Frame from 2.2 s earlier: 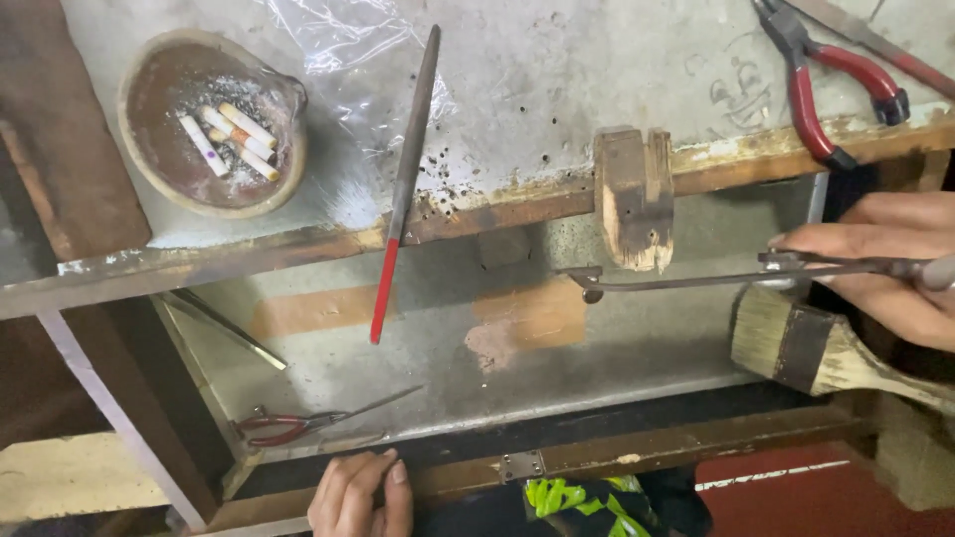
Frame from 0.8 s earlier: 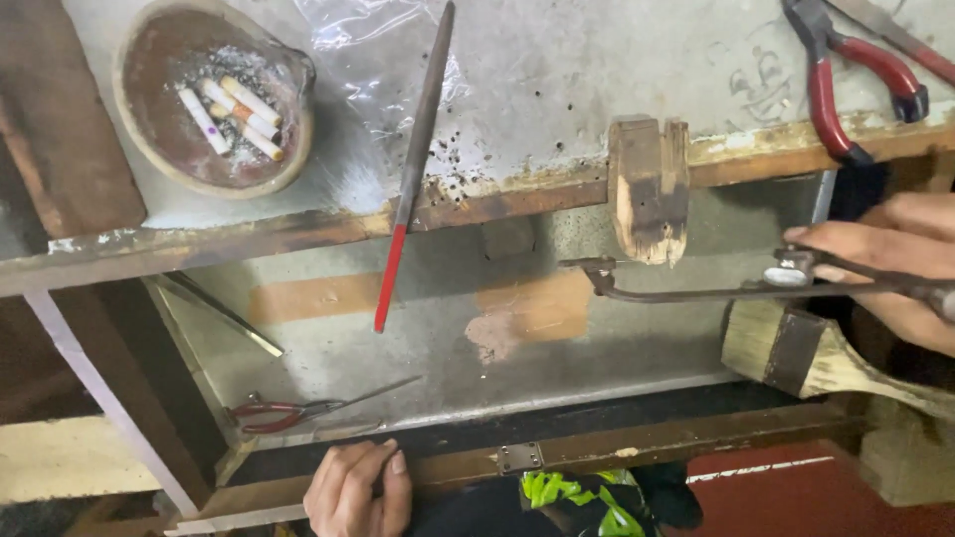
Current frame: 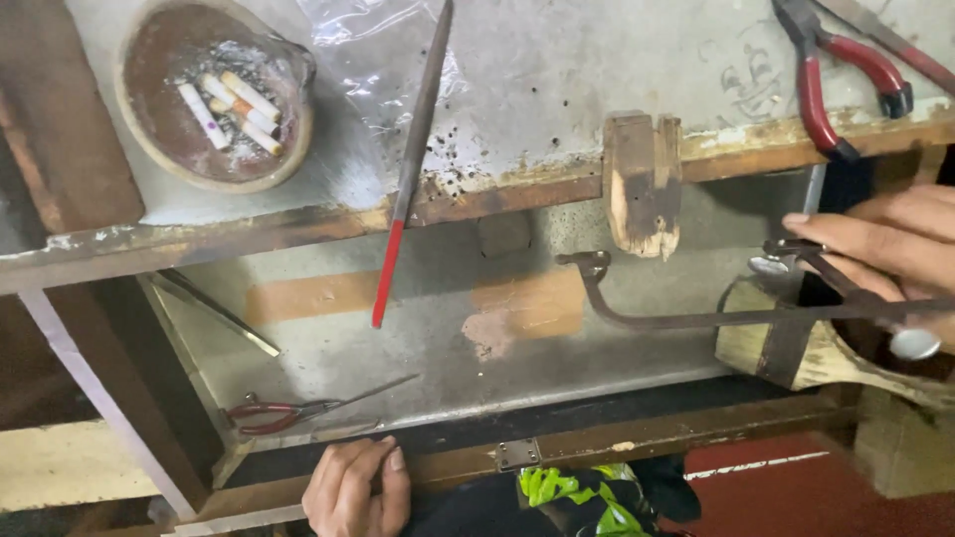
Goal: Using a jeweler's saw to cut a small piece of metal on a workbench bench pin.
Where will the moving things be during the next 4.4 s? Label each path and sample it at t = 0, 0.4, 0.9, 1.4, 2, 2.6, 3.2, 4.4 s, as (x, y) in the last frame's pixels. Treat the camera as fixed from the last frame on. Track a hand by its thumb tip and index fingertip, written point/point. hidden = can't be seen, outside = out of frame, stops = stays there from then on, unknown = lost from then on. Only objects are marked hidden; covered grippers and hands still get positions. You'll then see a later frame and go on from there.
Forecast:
jeweler's saw: (768, 315) (760, 332) (776, 272) (765, 263) (769, 258) (725, 265) (706, 264) (737, 301)
right hand: (826, 271)/(795, 227) (815, 280)/(787, 232) (844, 259)/(810, 233) (819, 261)/(781, 224) (809, 263)/(772, 218) (780, 265)/(760, 225) (760, 256)/(739, 222) (787, 266)/(747, 226)

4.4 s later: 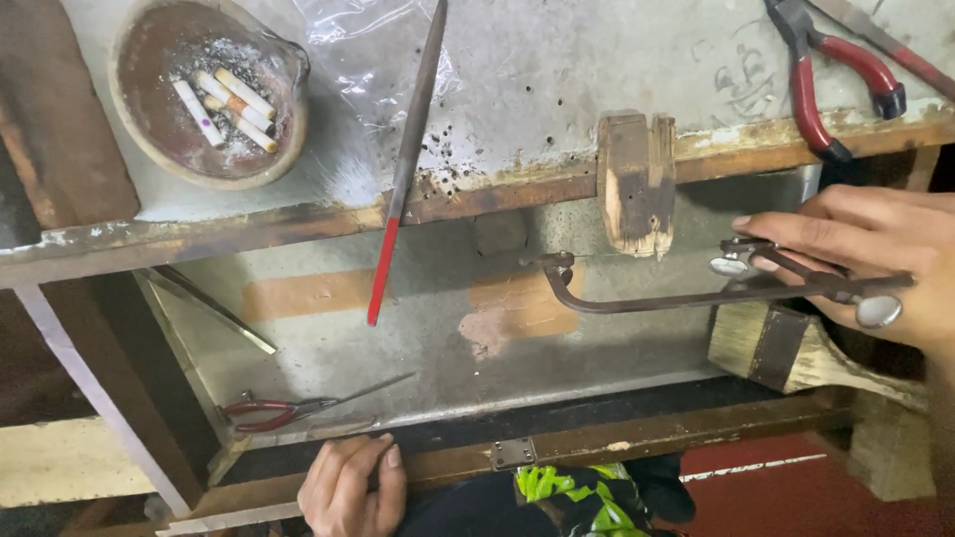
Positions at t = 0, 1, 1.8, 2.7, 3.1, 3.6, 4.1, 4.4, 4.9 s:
jeweler's saw: (728, 297) (745, 296) (748, 278) (689, 269) (699, 270) (717, 317) (735, 277) (691, 326) (703, 326)
right hand: (776, 262)/(737, 222) (809, 260)/(761, 218) (795, 258)/(765, 213) (738, 253)/(719, 224) (754, 260)/(728, 222) (791, 262)/(748, 221) (805, 284)/(747, 231) (759, 256)/(735, 226) (754, 253)/(736, 222)

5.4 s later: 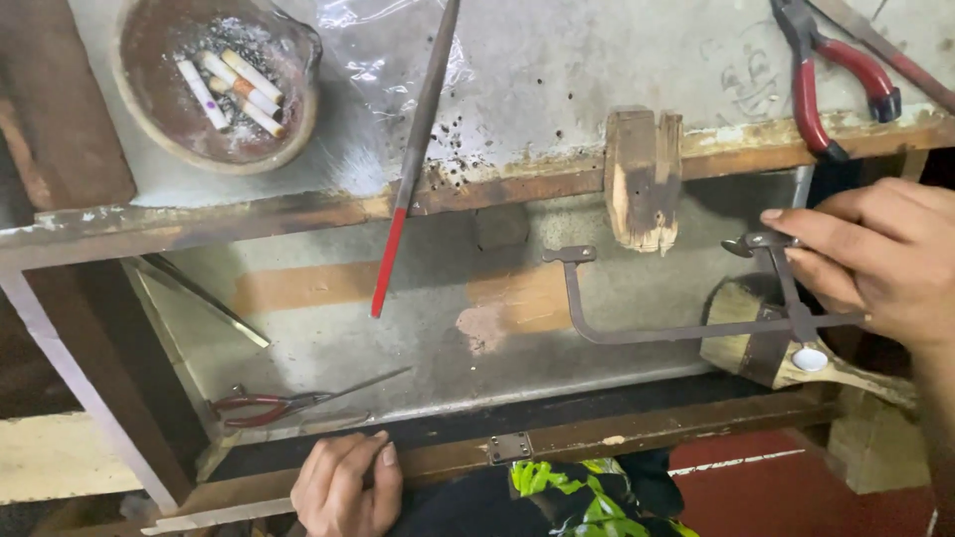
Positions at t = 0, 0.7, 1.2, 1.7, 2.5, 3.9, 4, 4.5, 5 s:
jeweler's saw: (716, 330) (708, 284) (768, 303) (738, 192) (731, 161) (694, 198) (736, 171) (689, 197) (741, 164)
right hand: (790, 254)/(773, 215) (768, 262)/(739, 230) (822, 269)/(780, 242) (792, 242)/(766, 229) (772, 232)/(744, 215) (750, 233)/(739, 229) (778, 235)/(762, 222) (743, 243)/(734, 229) (777, 239)/(760, 229)

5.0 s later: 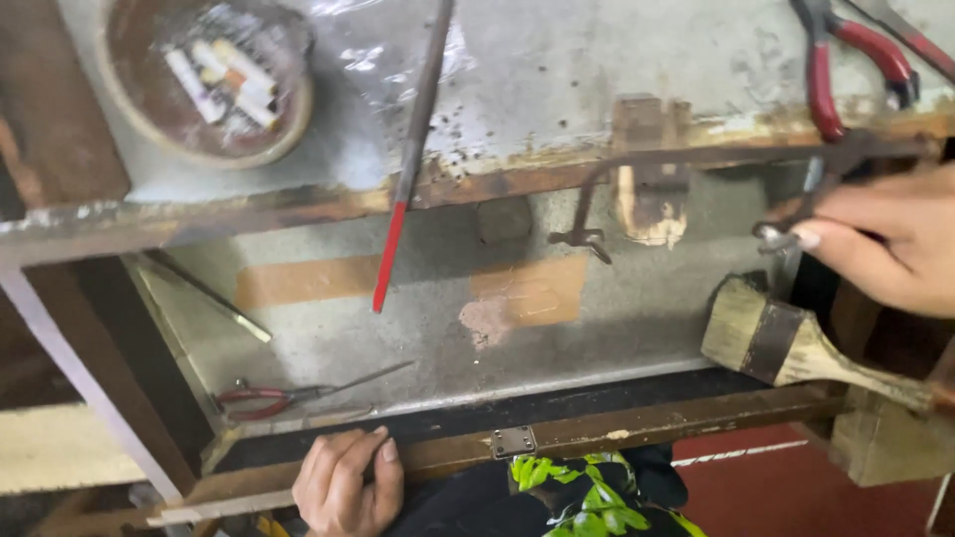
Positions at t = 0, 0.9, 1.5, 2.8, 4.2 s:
jeweler's saw: (746, 154) (688, 145) (670, 149) (677, 141) (710, 306)
right hand: (783, 231)/(765, 220) (752, 232)/(725, 218) (744, 236)/(736, 233) (744, 241)/(715, 236) (772, 245)/(746, 221)

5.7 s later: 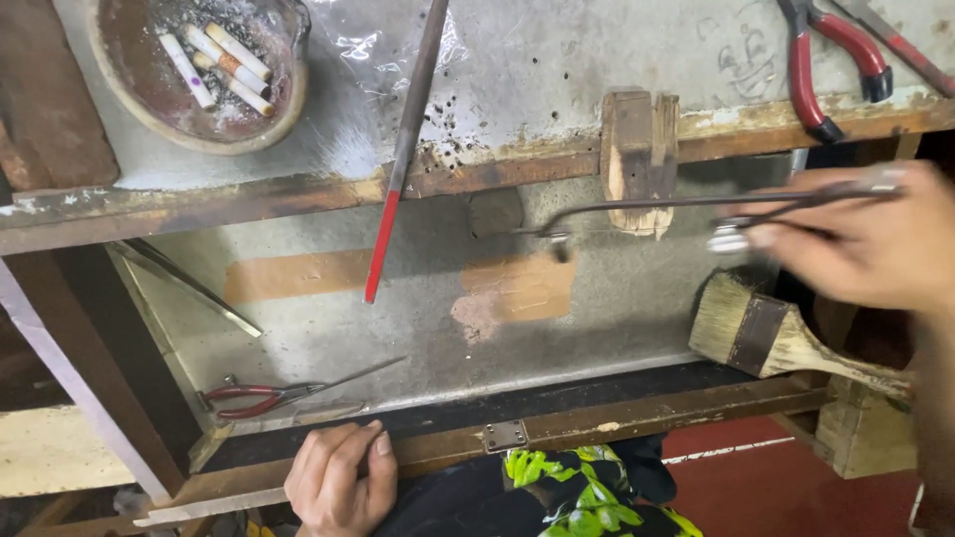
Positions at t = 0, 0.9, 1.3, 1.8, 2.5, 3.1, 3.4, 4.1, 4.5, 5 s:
jeweler's saw: (713, 200) (766, 230) (876, 265) (792, 286) (665, 312) (617, 303) (626, 308) (612, 316) (617, 317) (619, 319)
left hand: (380, 434)/(375, 427) (388, 437)/(382, 431) (531, 334)/(528, 320) (620, 239)/(588, 255) (614, 233)/(576, 242) (611, 236)/(576, 238) (617, 230)/(579, 240) (625, 224)/(582, 241) stops
right hand: (763, 230)/(737, 199) (779, 254)/(758, 210) (751, 382)/(763, 319) (676, 397)/(706, 346) (620, 400)/(636, 353) (597, 395)/(612, 349) stops

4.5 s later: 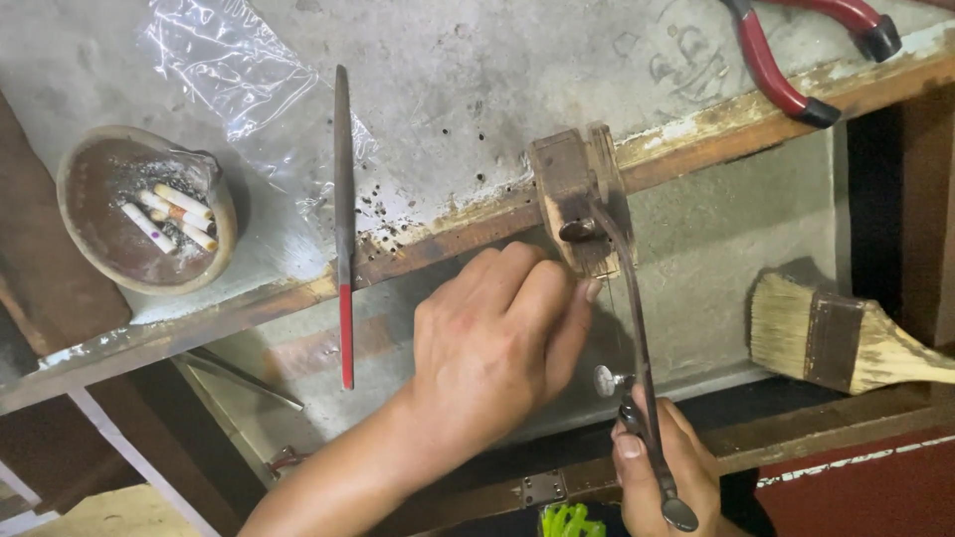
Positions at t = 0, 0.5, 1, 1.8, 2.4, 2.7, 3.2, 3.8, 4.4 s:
jeweler's saw: (642, 355) (644, 357) (660, 356) (642, 355) (639, 356) (640, 354) (646, 339) (653, 317) (663, 310)
right hand: (628, 441)/(636, 390) (629, 441)/(637, 390) (633, 445)/(641, 396) (627, 437)/(634, 387) (626, 432)/(640, 388) (625, 430)/(641, 385) (628, 431)/(641, 379) (631, 423)/(635, 362) (631, 423)/(638, 358)

